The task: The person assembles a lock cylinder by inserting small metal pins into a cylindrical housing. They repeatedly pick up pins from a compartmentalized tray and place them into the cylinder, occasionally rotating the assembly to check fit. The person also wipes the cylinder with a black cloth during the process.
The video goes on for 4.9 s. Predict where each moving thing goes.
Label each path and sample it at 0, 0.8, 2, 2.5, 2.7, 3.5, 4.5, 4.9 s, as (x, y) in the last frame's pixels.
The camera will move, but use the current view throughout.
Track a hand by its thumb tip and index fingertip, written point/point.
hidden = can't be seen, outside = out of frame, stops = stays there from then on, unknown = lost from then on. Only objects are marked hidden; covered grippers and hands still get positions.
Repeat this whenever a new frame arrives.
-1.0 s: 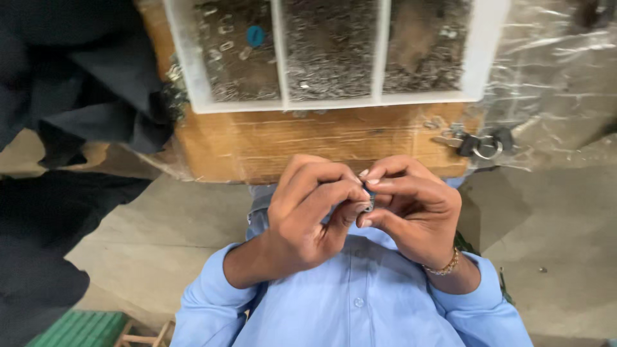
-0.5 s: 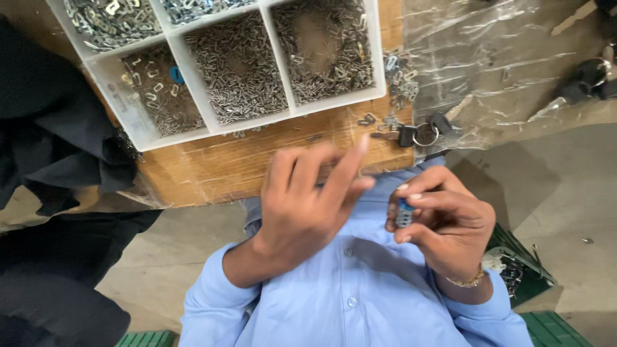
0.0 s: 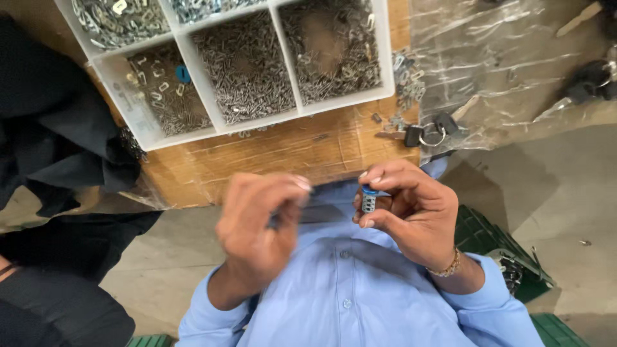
blue-capped lock cylinder: (369, 200) (347, 208) (358, 204) (341, 207) (335, 208) (334, 200) (352, 206) (340, 203)
left hand: (312, 196)/(313, 191) (338, 211)/(336, 205) (336, 217)/(333, 209) (312, 234)/(319, 221) (303, 207)/(289, 185) (270, 202)/(264, 200) (294, 184)/(275, 152) (286, 194)/(282, 175)
right hand: (366, 216)/(374, 185) (346, 227)/(351, 192) (356, 219)/(360, 189) (338, 247)/(334, 217) (338, 230)/(337, 199) (332, 220)/(334, 186) (348, 224)/(353, 188) (336, 222)/(338, 185)

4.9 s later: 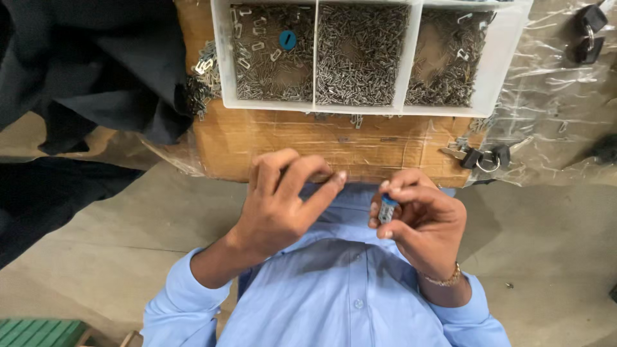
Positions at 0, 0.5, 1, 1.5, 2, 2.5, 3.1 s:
blue-capped lock cylinder: (387, 209) (380, 208) (386, 207) (372, 215) (372, 209) (427, 235) (383, 216)
black-headed keys on ring: (487, 159) (487, 159) (487, 159) (487, 159) (487, 159) (487, 159) (332, 199)
small metal wafer pin: (343, 140) (343, 140) (343, 140) (343, 140) (358, 216) hidden hidden
left hand: (334, 189)/(339, 170) (360, 211)/(361, 206) (376, 216)/(378, 210) (352, 210)/(360, 187) (345, 212)/(350, 208) (424, 241)/(438, 206) (355, 207)/(345, 187)
right hand: (376, 226)/(390, 191) (374, 224)/(382, 192) (379, 222)/(386, 193) (370, 233)/(378, 202) (369, 227)/(379, 196) (439, 256)/(439, 224) (397, 210)/(390, 199)

